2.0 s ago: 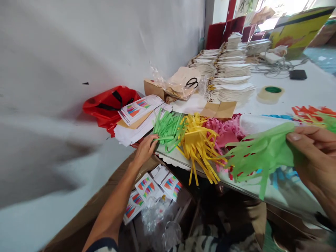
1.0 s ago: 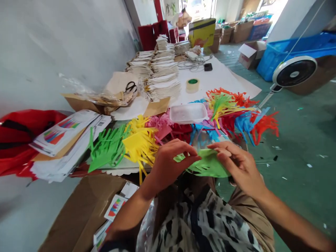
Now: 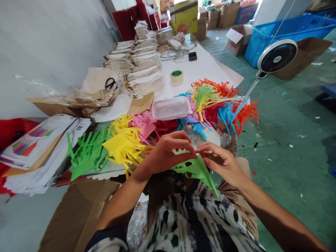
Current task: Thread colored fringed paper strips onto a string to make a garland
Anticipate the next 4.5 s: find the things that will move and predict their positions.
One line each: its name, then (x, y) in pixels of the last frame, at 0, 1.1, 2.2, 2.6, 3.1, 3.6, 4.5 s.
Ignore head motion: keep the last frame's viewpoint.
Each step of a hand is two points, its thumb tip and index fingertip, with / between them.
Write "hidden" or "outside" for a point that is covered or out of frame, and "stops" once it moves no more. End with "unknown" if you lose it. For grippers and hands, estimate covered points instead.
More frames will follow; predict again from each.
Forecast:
light green fringed paper strip: (197, 169) (193, 161) (188, 147) (194, 148) (192, 150) (190, 150) (189, 149)
left hand: (198, 157)/(196, 156) (191, 151)/(186, 152) (169, 144)/(166, 133) (190, 162)/(195, 152) (186, 161)/(190, 157) (181, 150)/(179, 152) (180, 149)/(178, 151)
right hand: (202, 160)/(195, 151) (197, 152)/(193, 152) (196, 142)/(193, 133) (206, 141)/(201, 132) (203, 158)/(197, 155) (199, 149)/(200, 148) (197, 146)/(203, 148)

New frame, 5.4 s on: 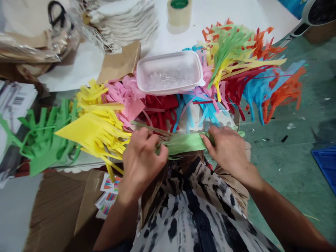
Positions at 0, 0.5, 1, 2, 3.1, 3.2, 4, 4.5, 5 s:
light green fringed paper strip: (188, 143) (201, 140) (202, 140) (205, 139) (195, 143) (194, 143) (199, 143) (199, 144) (201, 148)
left hand: (158, 142)/(157, 146) (212, 169)/(208, 140) (205, 168)/(209, 146) (199, 168)/(205, 153) (181, 146)/(178, 147) (180, 143)/(176, 145) (190, 149)/(201, 146) (183, 159)/(195, 153) (192, 158)/(199, 148)
right hand: (203, 135)/(211, 138) (203, 135)/(210, 137) (252, 128)/(245, 120) (211, 156)/(204, 147) (212, 141)/(214, 142) (212, 140)/(213, 141) (213, 149)/(202, 145) (214, 155)/(205, 147) (210, 155)/(204, 149)

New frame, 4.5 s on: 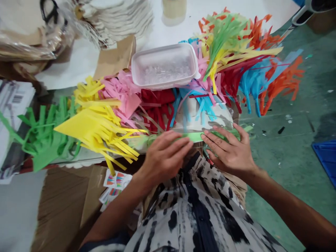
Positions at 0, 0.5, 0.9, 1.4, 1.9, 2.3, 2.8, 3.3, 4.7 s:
left hand: (179, 151)/(190, 145) (189, 151)/(195, 142) (189, 148)/(192, 142) (182, 139)/(179, 139) (181, 137)/(177, 139) (177, 136)/(171, 137) (192, 152)/(195, 141) (190, 141)/(192, 140) (189, 149)/(193, 146)
right hand: (210, 148)/(201, 140) (206, 148)/(200, 142) (209, 146)/(206, 145) (209, 138)/(213, 139) (208, 137)/(211, 138) (209, 145)/(199, 141) (211, 146)/(200, 138) (207, 138)/(203, 138) (207, 146)/(201, 145)

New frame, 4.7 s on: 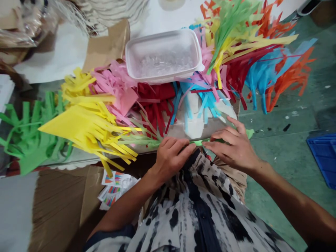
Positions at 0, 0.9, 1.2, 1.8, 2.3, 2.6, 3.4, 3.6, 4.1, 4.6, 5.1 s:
light green fringed paper strip: (198, 143) (199, 142) (199, 139) (198, 138) (198, 138) (199, 138) (205, 138) (204, 139) (189, 142) (192, 142) (199, 145)
left hand: (191, 149)/(195, 146) (195, 146)/(194, 146) (193, 141)/(193, 143) (191, 139)/(186, 140) (189, 137)/(184, 140) (188, 137)/(183, 141) (192, 140)/(200, 137) (195, 141)/(204, 139) (165, 141)/(174, 137) (181, 150)/(183, 143) (197, 150)/(199, 149)
right hand: (210, 145)/(204, 144) (213, 143)/(209, 143) (213, 140)/(210, 140) (213, 136)/(213, 136) (211, 136)/(212, 136) (214, 137)/(214, 138) (222, 134)/(223, 131) (222, 143)/(215, 133) (209, 148)/(202, 140) (207, 147)/(201, 143) (210, 150)/(202, 147)

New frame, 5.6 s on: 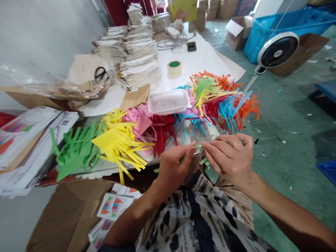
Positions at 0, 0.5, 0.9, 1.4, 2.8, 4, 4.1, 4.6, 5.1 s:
light green fringed paper strip: (198, 148) (187, 172) (193, 156) (183, 154) (174, 150) (189, 154) (189, 154) (194, 153) (197, 155)
left hand: (196, 150)/(198, 146) (196, 152)/(198, 158) (195, 143)/(193, 144) (189, 139)/(189, 142) (180, 145)/(178, 147) (201, 150)/(201, 151) (202, 150)/(202, 150) (206, 151)/(200, 148) (205, 150)/(200, 148)
right hand: (206, 148)/(201, 146) (205, 147)/(197, 144) (192, 133)/(191, 136) (185, 131)/(188, 135) (183, 138)/(183, 137) (205, 148)/(204, 148) (205, 149)/(205, 148) (207, 146)/(206, 148) (208, 148)/(207, 146)

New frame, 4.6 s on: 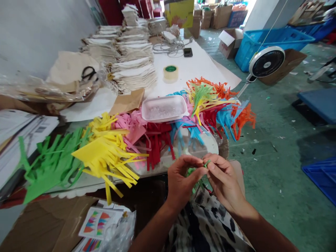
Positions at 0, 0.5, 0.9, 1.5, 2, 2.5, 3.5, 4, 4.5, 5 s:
light green fringed paper strip: (194, 172) (198, 172) (200, 177) (225, 161) (198, 88) (191, 92) (183, 97) (183, 100) stops
stack of yellow fringed paper: (101, 153) (101, 153) (101, 153) (101, 153) (101, 153) (101, 153) (101, 153) (101, 153) (101, 153) (88, 151)
left hand: (208, 169)/(201, 164) (206, 166)/(200, 163) (210, 176)/(209, 184) (214, 184)/(216, 191) (188, 179)/(192, 185) (178, 184)/(182, 190) (176, 196)/(181, 201) (178, 200)/(184, 204) (80, 166)/(54, 159) (73, 145)/(79, 144)
right hand: (209, 163)/(207, 164) (209, 164)/(207, 161) (215, 168)/(214, 173) (249, 142)/(241, 149) (194, 110)/(187, 102) (193, 111)/(186, 105) (184, 100)/(181, 98) (184, 92)/(187, 87) (171, 171)/(155, 167) (151, 171)/(138, 172)

